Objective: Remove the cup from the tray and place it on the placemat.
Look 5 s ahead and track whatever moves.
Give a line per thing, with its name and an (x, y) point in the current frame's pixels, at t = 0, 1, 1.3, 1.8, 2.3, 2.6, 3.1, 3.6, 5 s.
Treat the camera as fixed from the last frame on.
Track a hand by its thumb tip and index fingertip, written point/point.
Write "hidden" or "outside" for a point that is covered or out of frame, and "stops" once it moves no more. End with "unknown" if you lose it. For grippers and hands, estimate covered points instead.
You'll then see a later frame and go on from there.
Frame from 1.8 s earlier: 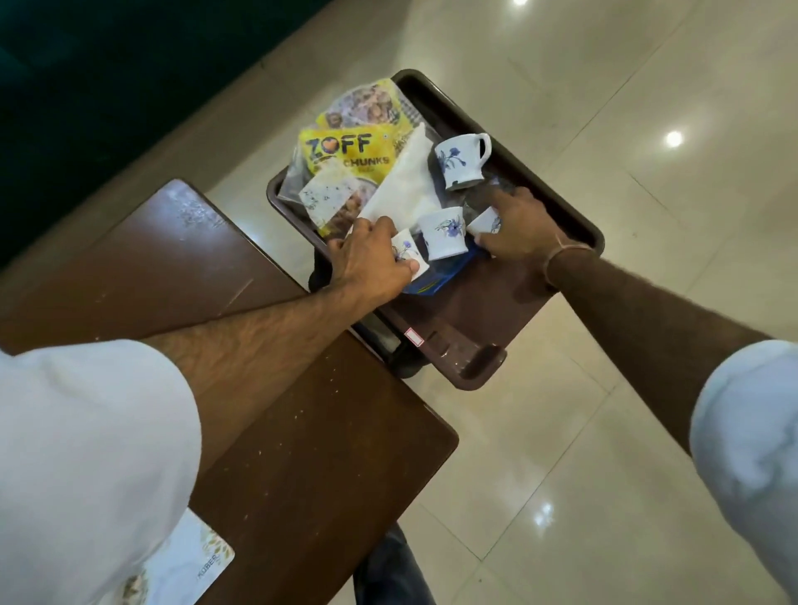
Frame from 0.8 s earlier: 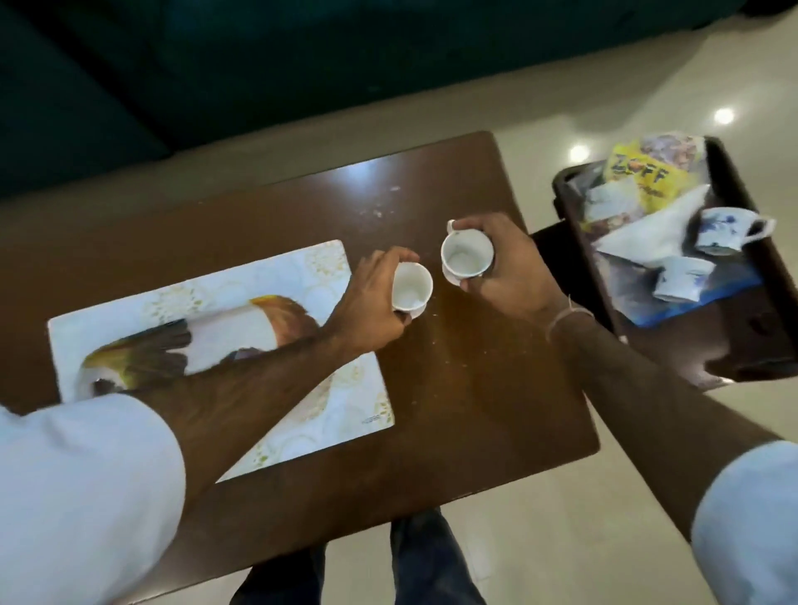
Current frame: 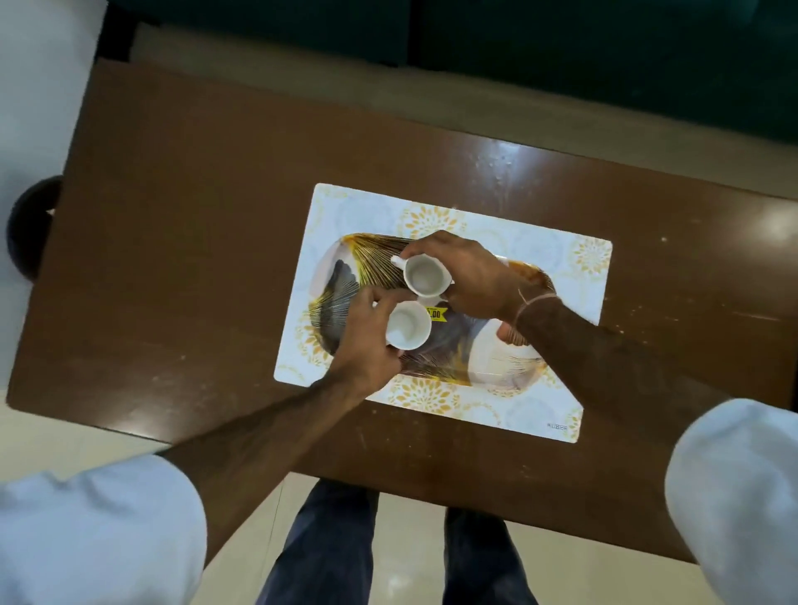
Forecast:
white cup with blue flowers: (408, 326) (431, 332) (431, 332) (431, 332) (431, 332) (431, 332) (431, 332) (431, 332) (422, 326)
white cup with blue flowers: outside outside outside outside outside outside outside (683, 357) (464, 336)
white cup with blue flowers: outside outside outside outside outside outside outside (747, 317) (490, 283)
left hand: (403, 350)/(407, 295) (454, 299)/(434, 250) (588, 297)/(595, 249) outside outside outside outside (697, 392)/(709, 333) (421, 325)/(423, 286)
right hand: (426, 298)/(408, 255) (501, 289)/(483, 229) (643, 292)/(659, 246) outside outside outside outside (749, 351)/(782, 304) (469, 334)/(479, 299)

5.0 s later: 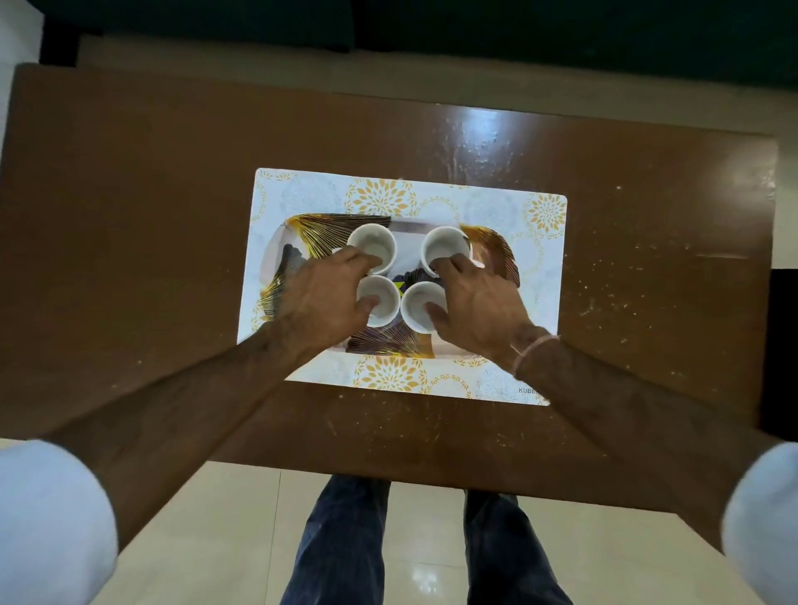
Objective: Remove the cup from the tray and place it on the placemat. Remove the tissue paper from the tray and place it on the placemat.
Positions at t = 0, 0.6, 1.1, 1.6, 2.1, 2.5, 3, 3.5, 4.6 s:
white cup with blue flowers: (445, 250) (419, 256) (418, 259) (421, 256) stops
left hand: (377, 300)/(376, 260) (368, 281)/(375, 266) (374, 302)/(376, 255) (412, 268)/(420, 265) (444, 225)/(442, 204) (622, 226)/(625, 189) outside outside outside
right hand: (428, 304)/(436, 268) (418, 296)/(411, 271) (421, 319)/(417, 268) (424, 342)/(428, 329) (455, 238)/(463, 220) (676, 218)/(687, 193) outside outside outside

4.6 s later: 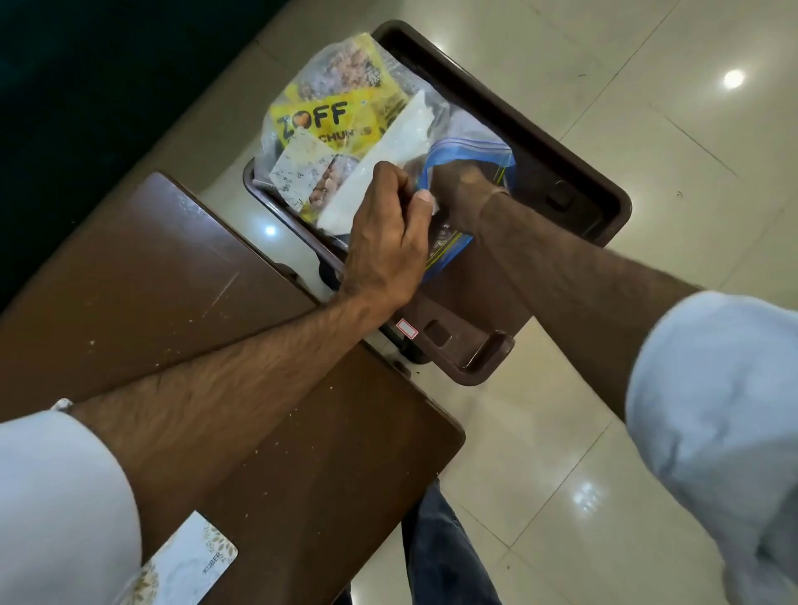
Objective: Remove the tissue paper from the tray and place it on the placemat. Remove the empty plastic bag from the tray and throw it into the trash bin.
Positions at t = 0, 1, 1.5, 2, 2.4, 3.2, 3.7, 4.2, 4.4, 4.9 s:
folded white tissue paper: (388, 156) (478, 251) (217, 394) outside (79, 539) (138, 574) (116, 595) (99, 571) stops
clear zip bag with blue seal: (380, 156) (409, 171) stops
left hand: (422, 192)/(410, 200) (451, 295)/(407, 240) (141, 428)/(114, 404) outside outside outside outside (78, 513)/(80, 500) (138, 407)/(127, 390) (375, 241)/(364, 229)
right hand: (421, 193)/(433, 176) (490, 241)/(478, 207) (198, 407)/(159, 380) outside outside/(6, 502) (85, 560)/(94, 511) (68, 573)/(58, 520) (87, 470)/(97, 434) (166, 370)/(176, 337) (409, 220)/(414, 206)

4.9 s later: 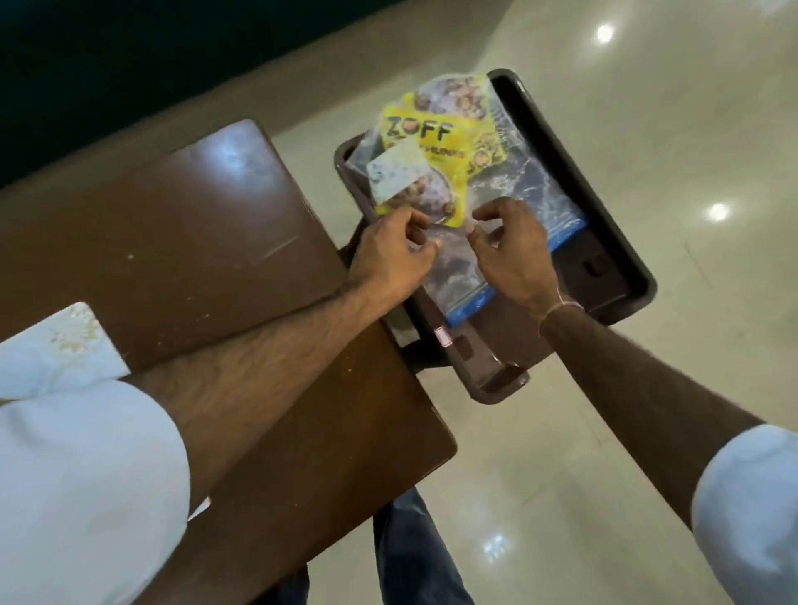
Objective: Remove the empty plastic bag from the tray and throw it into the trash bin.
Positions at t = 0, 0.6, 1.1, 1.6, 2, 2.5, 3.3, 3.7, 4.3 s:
clear zip bag with blue seal: (464, 193) (459, 184) (458, 192) (429, 197) (427, 187) (404, 167) (425, 188) (408, 177) outside
yellow Zoff soya chunks packet: (421, 166) (421, 166) (456, 203) (492, 240) (537, 294) (515, 290) stops
yellow Zoff soya chunks packet: (461, 110) (461, 110) (486, 145) (514, 185) (583, 241) (566, 230) stops
left hand: (437, 238)/(429, 225) (527, 230)/(513, 232) (388, 82)/(382, 92) (344, 100)/(354, 95) (352, 100)/(335, 109) (345, 134)/(339, 161) (337, 172)/(305, 168) (308, 166)/(317, 141) outside
right hand: (472, 229)/(477, 220) (525, 242)/(518, 228) unknown

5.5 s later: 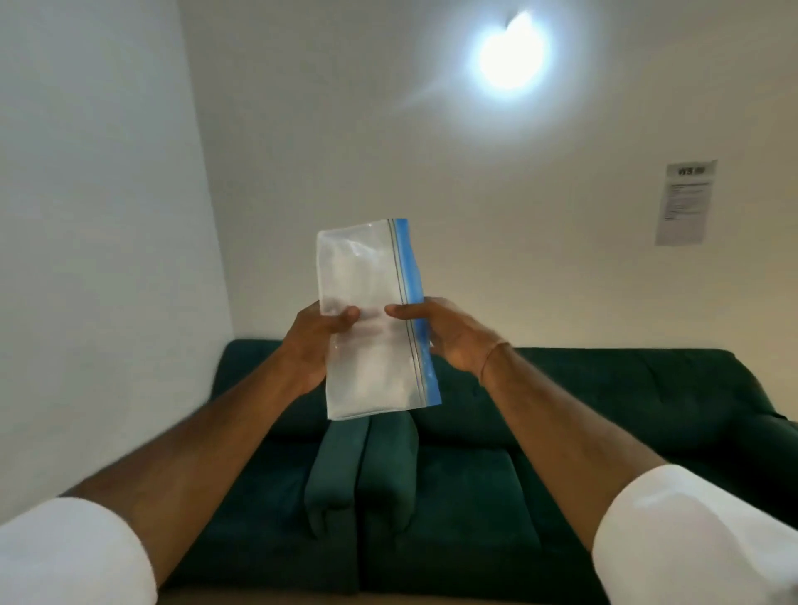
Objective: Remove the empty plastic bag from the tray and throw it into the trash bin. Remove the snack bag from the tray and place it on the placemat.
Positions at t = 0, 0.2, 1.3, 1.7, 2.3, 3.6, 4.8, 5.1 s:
clear zip bag with blue seal: (375, 319) (317, 328) outside outside outside outside hidden hidden
left hand: (363, 311)/(365, 306) (309, 324)/(313, 320) outside outside outside outside (374, 432)/(366, 391) (520, 542)/(505, 495)
right hand: (382, 314)/(393, 311) (340, 334)/(342, 313) outside outside outside outside (401, 418)/(412, 392) (559, 524)/(570, 500)

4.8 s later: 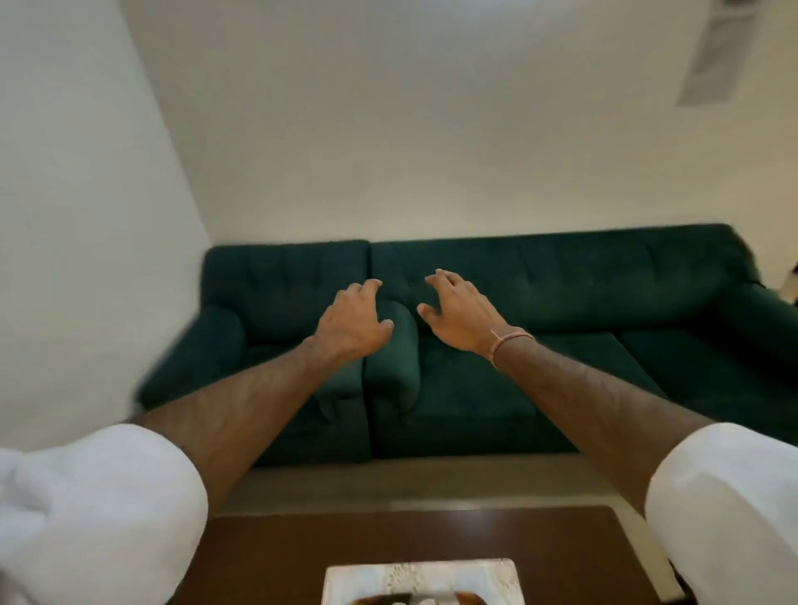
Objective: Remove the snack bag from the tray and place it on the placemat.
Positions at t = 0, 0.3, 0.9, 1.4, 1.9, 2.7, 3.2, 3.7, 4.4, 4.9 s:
yellow Zoff soya chunks packet: hidden hidden outside outside outside (608, 536) (416, 552) outside outside outside
yellow Zoff soya chunks packet: hidden hidden outside outside outside (664, 532) (502, 550) outside outside outside
left hand: (392, 323)/(376, 281) (542, 414)/(525, 374) outside/(745, 586) outside outside (591, 532)/(589, 528) (404, 540)/(400, 549) outside outside outside
right hand: (421, 305)/(430, 278) (583, 395)/(592, 373) outside outside outside (668, 524)/(661, 517) (501, 535)/(497, 536) outside outside outside

